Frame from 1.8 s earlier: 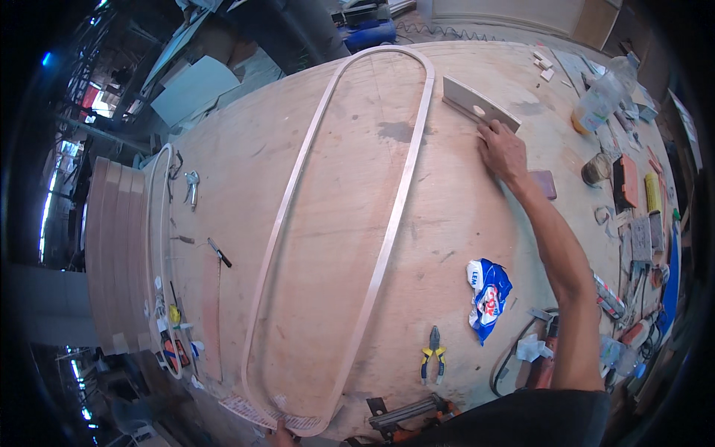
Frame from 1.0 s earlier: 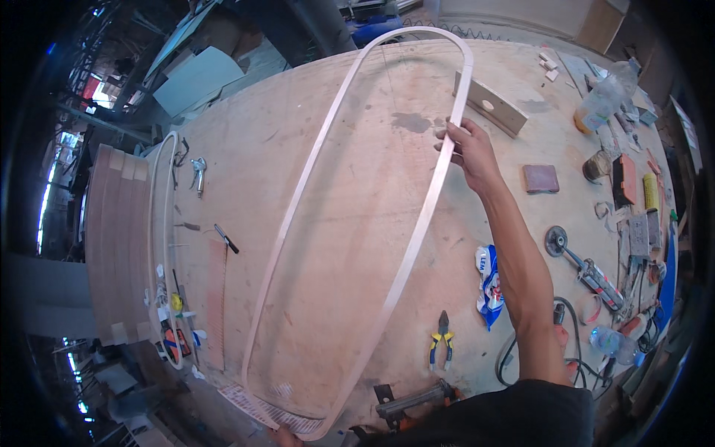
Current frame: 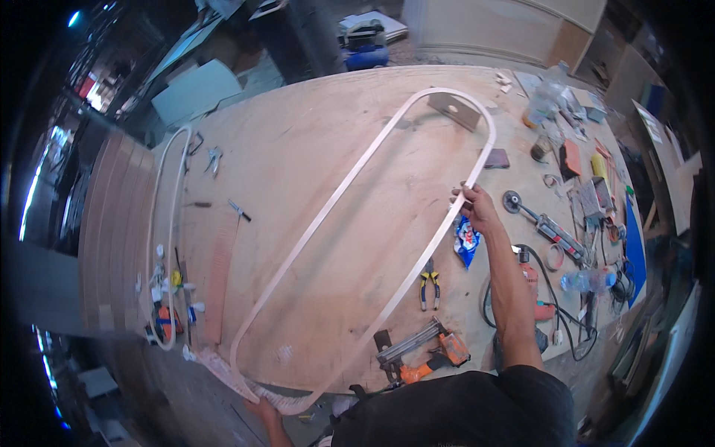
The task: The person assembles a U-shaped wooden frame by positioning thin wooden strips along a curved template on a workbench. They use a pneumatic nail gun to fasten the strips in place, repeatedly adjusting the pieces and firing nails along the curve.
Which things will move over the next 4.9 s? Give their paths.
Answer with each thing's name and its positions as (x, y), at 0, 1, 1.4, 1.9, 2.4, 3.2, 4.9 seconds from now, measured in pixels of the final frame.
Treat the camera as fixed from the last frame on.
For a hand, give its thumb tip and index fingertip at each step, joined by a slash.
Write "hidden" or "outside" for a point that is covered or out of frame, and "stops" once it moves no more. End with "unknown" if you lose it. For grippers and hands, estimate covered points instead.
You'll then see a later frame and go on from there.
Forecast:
long oval wooden frame: (422, 263) (404, 302) (396, 309) (375, 341) (352, 359) (369, 354) (376, 354)
grooved wooden strip with glue: (226, 374) (248, 378) (241, 373) (238, 367) (237, 365) (250, 357) (241, 359)
left hand: (265, 396)/(246, 390) (278, 386)/(258, 385) (273, 379)/(257, 378) (270, 371)/(240, 368) (272, 370)/(240, 362) (244, 347)/(226, 337) (235, 327)/(221, 301)
right hand: (464, 187)/(461, 183) (478, 176)/(472, 174) (484, 180)/(483, 186) (361, 372)/(389, 351) (324, 379)/(342, 368) (347, 367)/(356, 360) (348, 375)/(365, 367)

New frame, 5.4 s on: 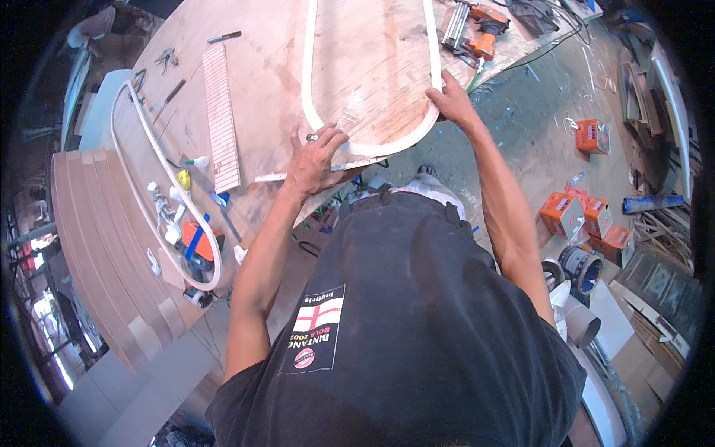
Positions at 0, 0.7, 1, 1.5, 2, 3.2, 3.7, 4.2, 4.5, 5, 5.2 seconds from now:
long oval wooden frame: (433, 50) (428, 52) (428, 49) (429, 52) (428, 54) (428, 47) (429, 62) (431, 82) (430, 79) (427, 67) (425, 64)
grooved wooden strip with glue: (288, 175) (299, 156) (305, 164) (303, 164) (296, 165) (297, 167) (293, 175) (303, 162) (311, 161) stops
orange pneumatic nail gun: (478, 28) (478, 28) (478, 28) (478, 28) (478, 28) (478, 28) (485, 40) (534, 120) (499, 155) (438, 148) (437, 144)
left hand: (339, 174)/(347, 137) (359, 158)/(367, 131) (391, 142)/(384, 129) (392, 144)/(384, 134) (373, 146)/(372, 129) (378, 154)/(376, 135) (372, 167)/(373, 144) (385, 150)/(382, 132) (387, 149)/(383, 135) stops
right hand: (426, 90)/(432, 78) (418, 83)/(424, 72) (416, 83)/(424, 72) (405, 125)/(406, 101) (404, 131)/(399, 122) (484, 81)/(495, 73) (487, 49)/(494, 60) (531, 135)/(532, 118) (496, 169)/(504, 146) (436, 155)/(458, 125) (436, 150)/(455, 119)

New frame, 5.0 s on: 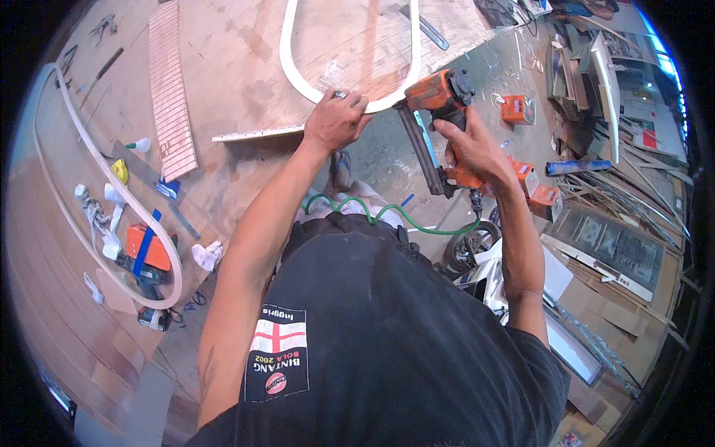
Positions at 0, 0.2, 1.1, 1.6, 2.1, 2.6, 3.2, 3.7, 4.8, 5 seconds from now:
left hand: (367, 118)/(363, 102) (368, 118)/(363, 101) (369, 118)/(365, 102) (371, 118)/(365, 102) (371, 119)/(365, 104) (370, 118)/(365, 104) (371, 118)/(365, 105) (370, 117)/(365, 105) (382, 113)/(360, 105) (383, 113)/(361, 106)

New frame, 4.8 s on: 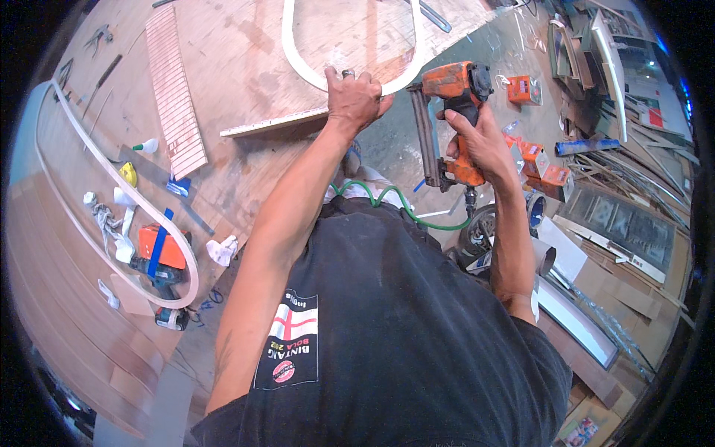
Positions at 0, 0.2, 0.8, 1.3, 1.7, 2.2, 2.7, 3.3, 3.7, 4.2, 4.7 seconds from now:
orange pneumatic nail gun: (456, 110) (454, 108) (457, 107) (463, 108) (444, 105) (437, 104) (437, 103) (434, 106) stops
left hand: (390, 99)/(368, 92) (391, 99)/(369, 93) (392, 96)/(375, 87) (394, 96)/(383, 85) (372, 103)/(358, 94) (372, 103)/(360, 92) (374, 104)/(360, 95) (375, 104)/(361, 98) stops
right hand: (447, 113)/(460, 94) (445, 113)/(458, 93) (447, 112)/(460, 91) (454, 113)/(466, 94) (436, 112)/(447, 87) (430, 109)/(440, 84) (430, 110)/(441, 86) (426, 112)/(438, 87) (425, 113)/(438, 87) stops

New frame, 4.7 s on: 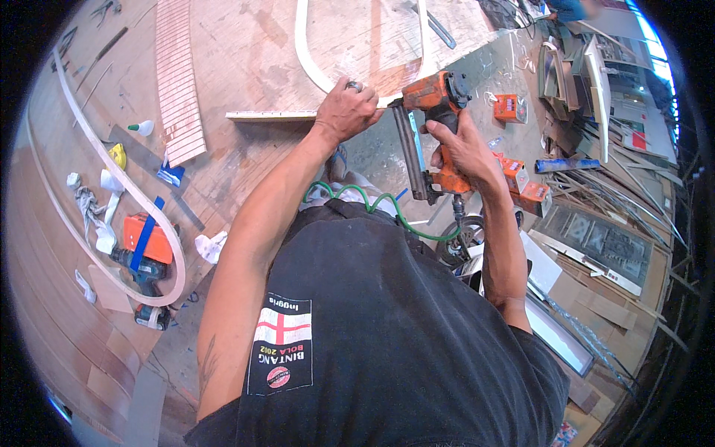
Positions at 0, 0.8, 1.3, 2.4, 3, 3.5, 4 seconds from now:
orange pneumatic nail gun: (438, 121) (465, 133) (462, 133) (437, 123) stops
left hand: (382, 112)/(366, 106) (372, 114)/(366, 97) (362, 113)/(370, 98) (367, 111)/(371, 100) stops
right hand: (429, 125)/(441, 102) (455, 131)/(462, 124) (452, 132)/(460, 124) (428, 128)/(439, 105) stops

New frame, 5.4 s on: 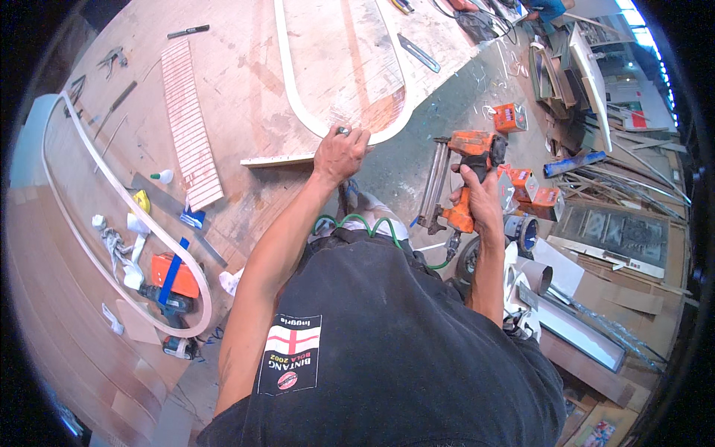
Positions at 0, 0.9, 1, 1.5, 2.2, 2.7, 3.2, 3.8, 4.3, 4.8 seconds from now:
long oval wooden frame: (400, 56) (380, 20) (378, 20) (371, 5) (384, 22) (362, 3) (383, 34) (395, 46) (402, 56) (399, 52)
grooved wooden strip with glue: (293, 159) (287, 167) (288, 166) (271, 170) (272, 171) (279, 172) (288, 159) (268, 138) (276, 136) (288, 137)
orange pneumatic nail gun: (467, 170) (442, 62) (437, 59) (410, 53) (424, 48) stops
left hand: (369, 148)/(362, 138) (355, 162)/(350, 154) (354, 162)/(349, 155) (339, 168)/(329, 154) (344, 163)/(338, 151) (354, 150)/(342, 139) (359, 137)/(347, 123) (336, 135)/(338, 115) (341, 133)/(344, 116) (363, 128)/(352, 119)
right hand: (464, 164)/(470, 157) (438, 57)/(433, 56) (434, 53)/(429, 51) (412, 48)/(419, 61) (380, 68)/(387, 61) (370, 53)/(372, 41) (381, 103)/(374, 82) (386, 115)/(381, 103) (376, 122)/(373, 111) (388, 119)/(383, 100)

